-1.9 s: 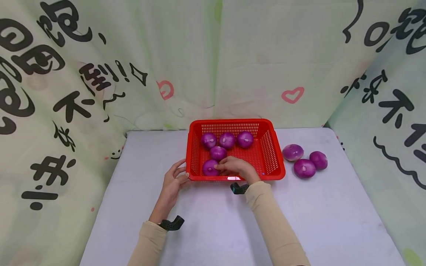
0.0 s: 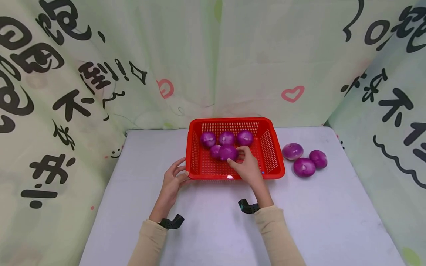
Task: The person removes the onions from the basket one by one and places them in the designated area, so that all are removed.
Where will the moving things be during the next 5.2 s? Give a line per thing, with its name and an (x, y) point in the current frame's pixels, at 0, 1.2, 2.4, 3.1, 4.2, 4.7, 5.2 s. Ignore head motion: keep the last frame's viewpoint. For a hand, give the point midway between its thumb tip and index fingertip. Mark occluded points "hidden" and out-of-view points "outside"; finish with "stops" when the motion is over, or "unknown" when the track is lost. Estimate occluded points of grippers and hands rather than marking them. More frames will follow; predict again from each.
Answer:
purple onion: (228, 153) (268, 149) (309, 134) (311, 138) (307, 145) stops
right hand: (238, 155) (277, 154) (317, 137) (317, 141) (313, 145) (311, 145) (303, 137)

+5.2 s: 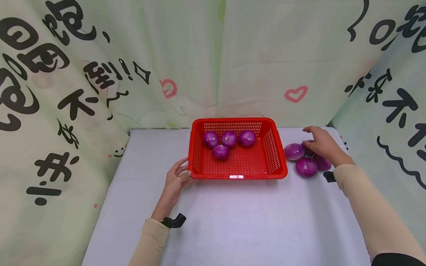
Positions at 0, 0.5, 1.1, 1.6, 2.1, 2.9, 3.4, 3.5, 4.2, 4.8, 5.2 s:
purple onion: (247, 139) (247, 139) (247, 139) (247, 139) (247, 138) (246, 138) (247, 138) (247, 137) (254, 136) (281, 144) (304, 151)
right hand: (306, 137) (288, 132) (265, 133) (253, 136) (252, 134) (250, 136) (251, 136) (251, 136) (259, 137) (286, 142) (310, 148)

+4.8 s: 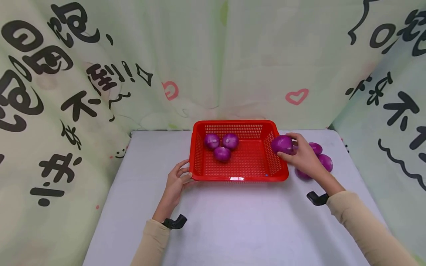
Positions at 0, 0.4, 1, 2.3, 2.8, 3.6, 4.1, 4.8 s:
purple onion: (282, 146) (305, 153) (336, 168) (328, 180) stops
right hand: (287, 144) (311, 150) (345, 165) (336, 175) (337, 176) (340, 175) (324, 166) (273, 157)

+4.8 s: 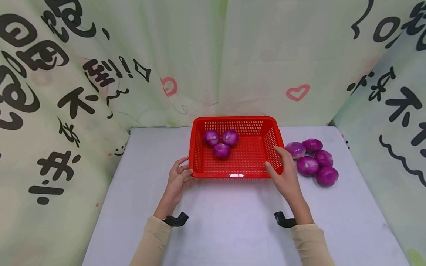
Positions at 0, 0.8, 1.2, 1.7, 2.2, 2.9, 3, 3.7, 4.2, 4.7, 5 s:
purple onion: (222, 151) (222, 151) (221, 150) (221, 150) (221, 151) (222, 149) (223, 149) (234, 149) (252, 151) (279, 159) (295, 163)
right hand: (273, 155) (232, 150) (226, 148) (224, 149) (224, 151) (226, 148) (227, 148) (239, 150) (256, 153) (283, 161) (297, 164)

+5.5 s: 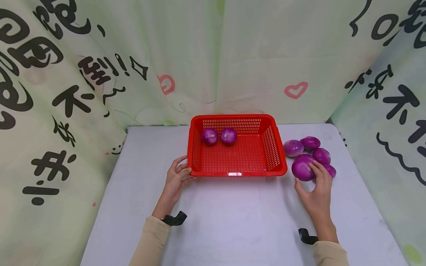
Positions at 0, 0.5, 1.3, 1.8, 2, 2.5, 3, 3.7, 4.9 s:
purple onion: (304, 169) (301, 178) (305, 180) stops
right hand: (306, 171) (304, 182) (308, 185) (308, 186) (306, 186) (299, 173) (282, 155) (252, 138) (227, 140)

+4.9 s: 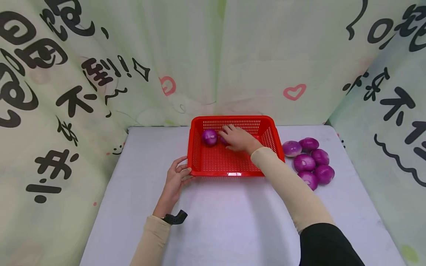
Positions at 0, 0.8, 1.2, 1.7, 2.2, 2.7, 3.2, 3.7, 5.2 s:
purple onion: (226, 137) (227, 137) (228, 138) (233, 135) (247, 128) (272, 122) (306, 116) (330, 132) (328, 145)
right hand: (227, 140) (229, 139) (230, 139) (235, 138) (249, 128) (273, 120) (310, 112) (336, 128) (336, 142)

